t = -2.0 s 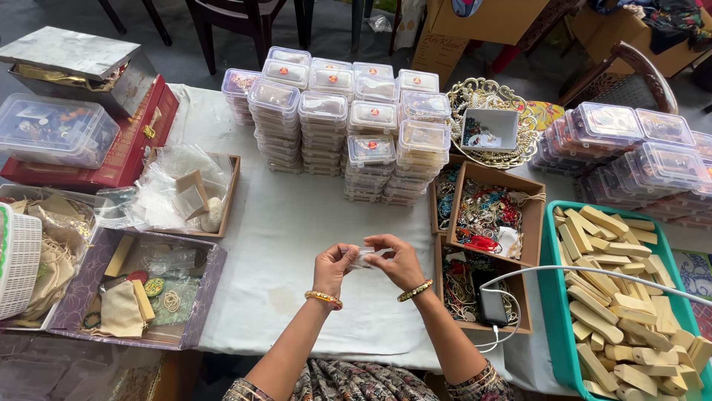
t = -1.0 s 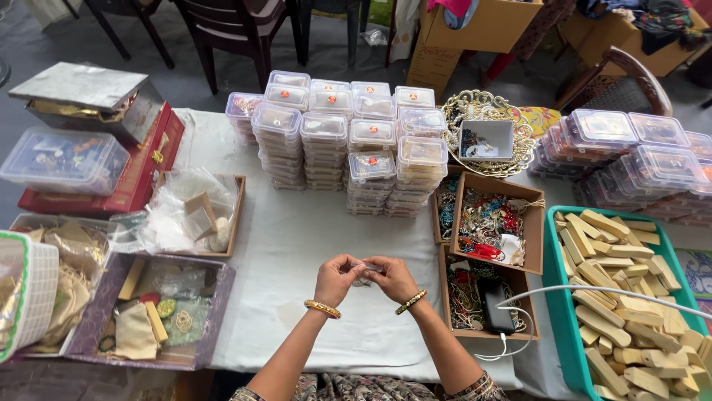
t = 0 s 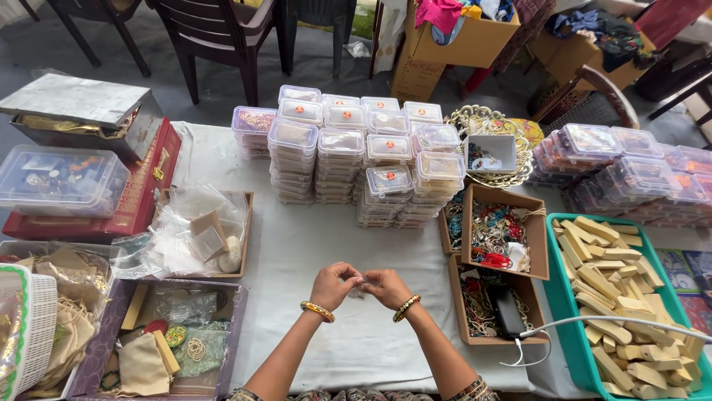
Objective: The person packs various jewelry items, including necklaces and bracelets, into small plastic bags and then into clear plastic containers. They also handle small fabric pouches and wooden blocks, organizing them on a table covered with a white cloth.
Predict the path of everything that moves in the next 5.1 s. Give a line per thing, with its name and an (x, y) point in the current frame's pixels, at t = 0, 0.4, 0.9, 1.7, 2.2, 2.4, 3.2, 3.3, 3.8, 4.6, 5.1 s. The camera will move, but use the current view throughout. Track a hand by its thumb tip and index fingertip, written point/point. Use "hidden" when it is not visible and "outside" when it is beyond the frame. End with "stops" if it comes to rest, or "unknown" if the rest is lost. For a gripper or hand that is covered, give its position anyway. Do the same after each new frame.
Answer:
left hand: (361, 277)/(356, 277) (319, 267)/(314, 274) (283, 291)/(281, 293) (137, 285)/(129, 279) outside outside (11, 347)/(17, 343) (37, 338)/(48, 330) (48, 348)/(20, 323) (51, 328)/(59, 322) (117, 318)/(71, 318)
right hand: (360, 285)/(360, 283) (371, 280)/(369, 281) (371, 277)/(371, 277) (369, 295)/(371, 295) (376, 286)/(380, 289) stops

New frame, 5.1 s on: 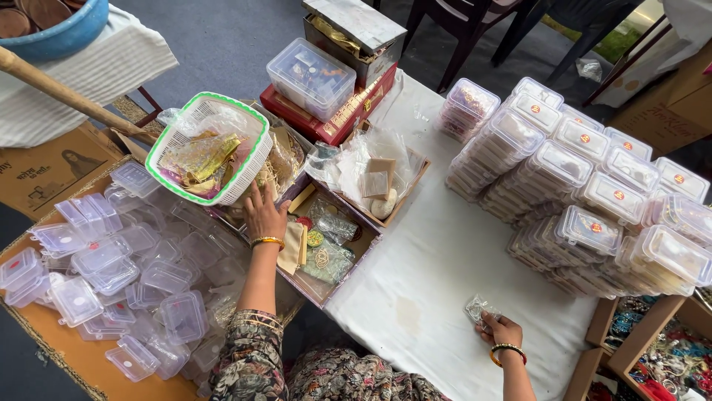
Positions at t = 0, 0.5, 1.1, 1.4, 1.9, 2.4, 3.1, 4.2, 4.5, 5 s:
small clear plastic bag of jewelry: (477, 310) (480, 310) (478, 313) (478, 316) (470, 332) (471, 304) (459, 304) (478, 306) (482, 309) (475, 302)
small beige fabric pouch: hidden hidden (354, 189) (427, 276) (421, 274) (433, 287) (450, 296) (465, 291) (467, 293) (472, 287)
left hand: (289, 202)/(265, 182) (280, 207)/(268, 190) (363, 231)/(360, 200) (405, 307)/(425, 292) (442, 293)/(443, 277) (435, 294)/(434, 291) (448, 297)/(449, 285) (477, 307)/(476, 304) (471, 300)/(469, 297) (477, 291)/(475, 290)
right hand: (484, 311)/(484, 317) (485, 312)/(485, 318) (484, 313)/(486, 324) (485, 319)/(485, 321) (475, 335)/(474, 324) (468, 306)/(471, 305) (452, 305)/(458, 306) (461, 302)/(467, 300) (464, 303)/(471, 298) (480, 299)/(481, 301)

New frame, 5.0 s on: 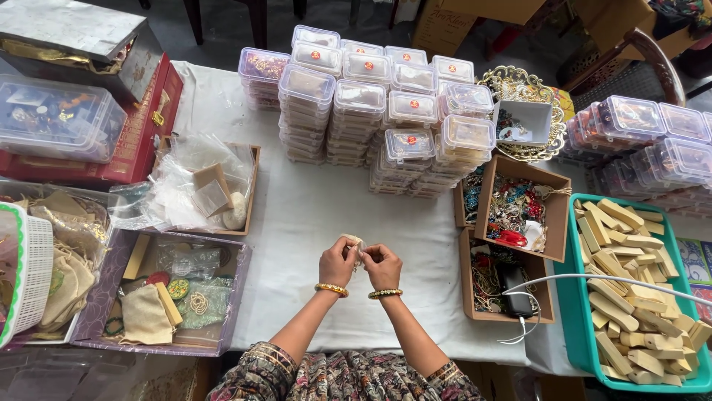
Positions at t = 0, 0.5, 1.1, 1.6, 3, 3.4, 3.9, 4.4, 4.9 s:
small beige fabric pouch: (350, 245) (345, 243) (361, 260) (357, 263) (342, 279) (367, 273) (379, 267) stops
left hand: (355, 246)/(354, 246) (359, 247)/(357, 249) (345, 246)/(347, 229) (357, 253)/(356, 249) (337, 273)/(334, 264) (256, 265)/(257, 257) outside outside outside
right hand: (361, 251)/(364, 251) (361, 250)/(363, 248) (369, 256)/(371, 245) (365, 258)/(365, 256) (338, 278)/(341, 244) (370, 265)/(373, 263) (380, 261)/(383, 259) (376, 269)/(386, 261) (377, 270)/(386, 262)

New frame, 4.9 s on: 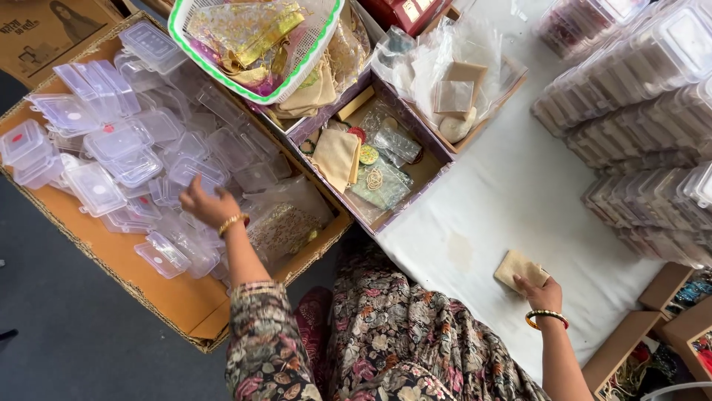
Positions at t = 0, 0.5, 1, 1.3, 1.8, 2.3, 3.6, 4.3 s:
small beige fabric pouch: (520, 273) (510, 280) (516, 282) (516, 279) (503, 276) (516, 301) (557, 258) (531, 243)
small clear plastic container with lid: (197, 176) (201, 179) (203, 189) (211, 187) (413, 176) (552, 221) (527, 239) (535, 240)
left hand: (216, 188)/(201, 175) (201, 183)/(173, 184) (206, 189)/(177, 195) (211, 213)/(199, 210) (401, 195)/(379, 172) (514, 240)/(516, 195) (514, 249)/(511, 244) (510, 239)/(544, 224)
right hand: (516, 276)/(527, 275) (509, 282)/(520, 281) (514, 283)/(525, 277) (515, 282)/(528, 275) (504, 279)/(518, 272) (518, 303)/(526, 298) (558, 270)/(563, 262) (529, 256)/(527, 246)

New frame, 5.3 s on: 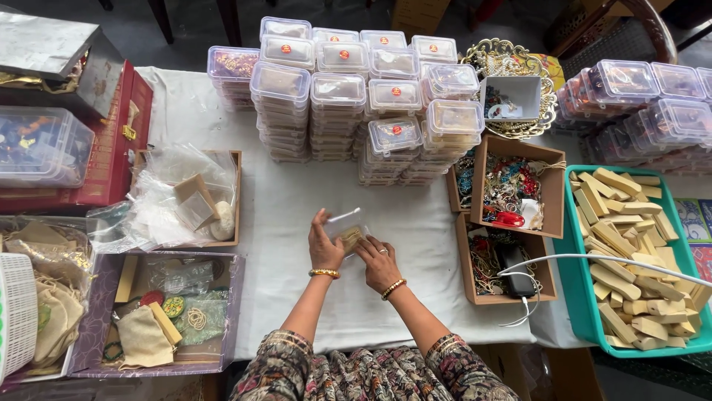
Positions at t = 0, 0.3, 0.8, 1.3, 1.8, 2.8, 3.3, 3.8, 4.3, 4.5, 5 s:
small clear plastic container with lid: (348, 234) (356, 238) (347, 232) (345, 235) (342, 234) (351, 237) (354, 242) (351, 248) (356, 247) (351, 248) (341, 254)
left hand: (339, 237)/(322, 210) (344, 245)/(348, 220) (350, 245)/(341, 224) (336, 241)/(345, 229) (335, 241)/(342, 221) (361, 256)/(359, 231) (337, 256)/(351, 238) (343, 266)/(348, 240) (351, 273)/(349, 237) (334, 265)/(345, 239) (330, 260)/(311, 252)
right hand: (373, 262)/(356, 246) (370, 253)/(381, 229) (364, 235)/(365, 230) (360, 241)/(347, 238) (354, 239)/(352, 236) (392, 234)/(387, 226) (369, 259)/(363, 239) (365, 259)/(357, 234) (365, 273)/(369, 234) (366, 268)/(358, 232) (352, 269)/(347, 238)

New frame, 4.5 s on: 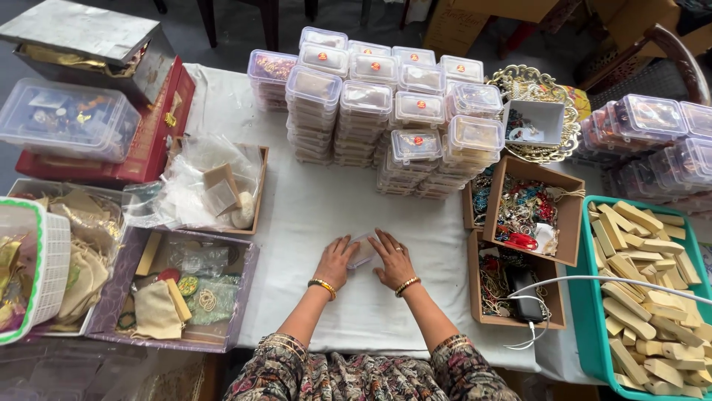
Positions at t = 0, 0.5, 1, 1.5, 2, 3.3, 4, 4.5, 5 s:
small clear plastic container with lid: (362, 251) (351, 256) (396, 158) (419, 138) (420, 138) (420, 132) stops
thin red thread bracelet: hidden hidden hidden hidden hidden (515, 222) (538, 211) (416, 255) (419, 259)
left hand: (344, 266)/(357, 242) (340, 261)/(323, 251) (370, 177)/(361, 164) (407, 162)/(390, 142) (400, 166)/(386, 132) (319, 246)/(321, 239) (382, 251)/(386, 244) (413, 230)/(411, 237) (342, 224)/(343, 236)
right hand: (374, 272)/(371, 236) (360, 271)/(359, 240) (407, 176)/(407, 137) (413, 188)/(418, 161) (444, 185)/(455, 167) (514, 216)/(513, 212) (570, 193)/(570, 192) (427, 236)/(427, 223) (445, 262)/(447, 258)

